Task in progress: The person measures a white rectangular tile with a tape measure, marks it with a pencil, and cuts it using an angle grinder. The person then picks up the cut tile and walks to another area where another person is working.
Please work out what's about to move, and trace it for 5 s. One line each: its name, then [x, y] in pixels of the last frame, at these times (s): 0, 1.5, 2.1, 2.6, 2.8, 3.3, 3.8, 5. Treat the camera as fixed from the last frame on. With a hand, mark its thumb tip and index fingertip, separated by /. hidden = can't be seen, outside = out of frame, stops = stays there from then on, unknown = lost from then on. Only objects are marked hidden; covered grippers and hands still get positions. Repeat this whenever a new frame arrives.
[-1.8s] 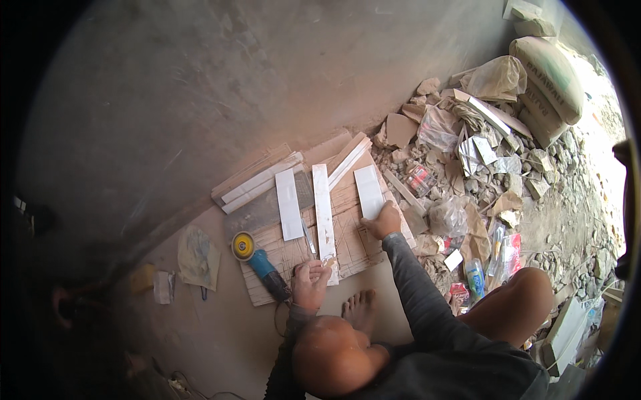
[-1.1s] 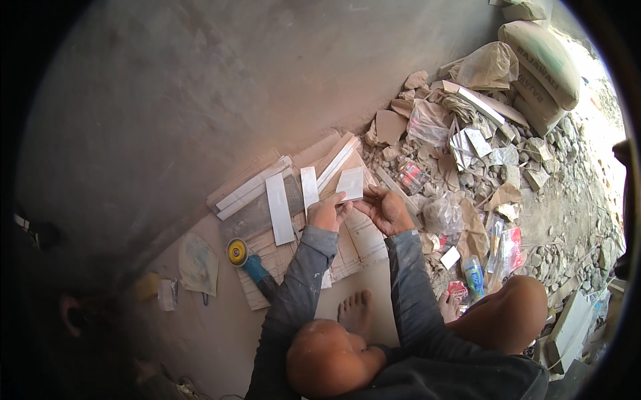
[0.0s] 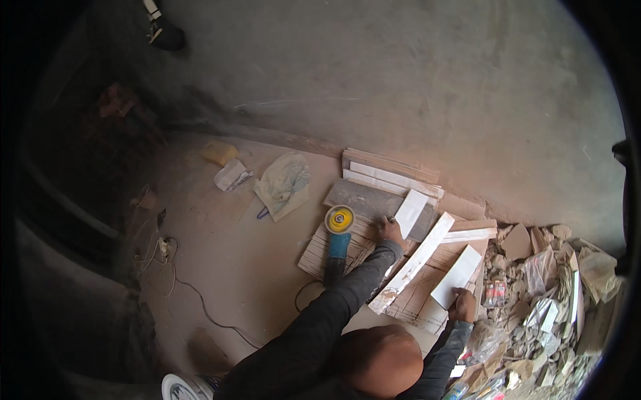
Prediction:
white rectangular cut tile: [457, 277] [94, 142] [89, 150] [88, 129] [84, 133] [82, 139] [86, 143] [92, 174]
white rectangular tile strip: [410, 212] [82, 144] [84, 148] hidden hidden hidden hidden [91, 173]
left hand: [406, 241]/[388, 219] [90, 153]/[99, 155] [87, 150]/[93, 150] [86, 131]/[93, 129] [82, 139]/[87, 136] [81, 143]/[82, 141] [84, 148]/[86, 146] [92, 177]/[93, 177]
right hand: [456, 289]/[454, 289] [83, 133]/[90, 145] [86, 145]/[92, 146] [88, 123]/[91, 121] [87, 124]/[88, 121] [87, 131]/[87, 128] [90, 137]/[90, 133] [91, 168]/[94, 171]

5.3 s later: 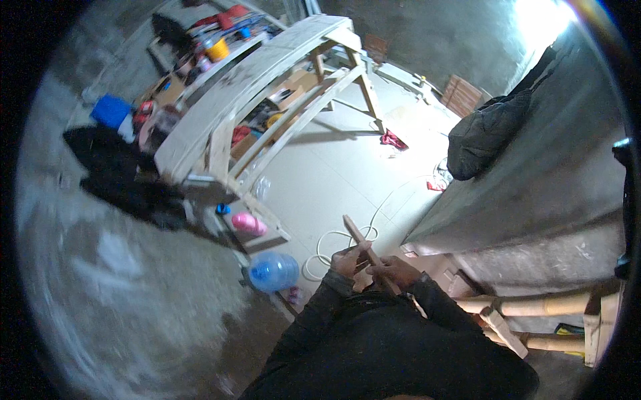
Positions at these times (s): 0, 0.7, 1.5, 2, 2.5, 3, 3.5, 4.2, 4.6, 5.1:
white rectangular cut tile: [369, 252] [421, 87] [481, 69] [505, 79] [505, 88] [510, 111] [500, 143] [475, 168] [476, 179] [474, 177]
white rectangular tile strip: [382, 270] [414, 101] hidden hidden hidden hidden hidden hidden hidden hidden
left hand: [366, 245]/[369, 247] [415, 102]/[417, 110] [469, 84]/[470, 90] [484, 89]/[480, 95] [466, 81]/[465, 82] [480, 67]/[477, 68] [495, 61]/[491, 61] [499, 62]/[496, 61] [497, 58]/[493, 57] [494, 60]/[491, 59]
right hand: [369, 271]/[372, 276] [418, 108]/[416, 117] [472, 75]/[470, 83] [488, 82]/[483, 86] [489, 89]/[482, 89] [493, 107]/[486, 105] [487, 133]/[477, 136] [459, 158]/[456, 171] [461, 172]/[459, 185] [447, 158]/[446, 172]

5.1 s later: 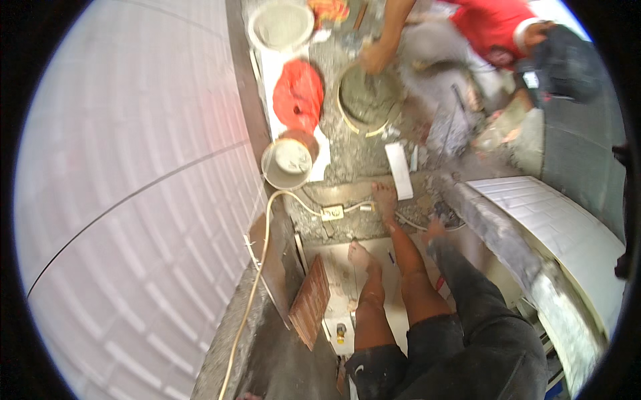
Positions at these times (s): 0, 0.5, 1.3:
left hand: [233, 393]/[236, 390] [223, 330]/[230, 325] [385, 313]/[377, 293]
right hand: [418, 231]/[435, 214] [437, 346]/[425, 334] [412, 355]/[411, 351]

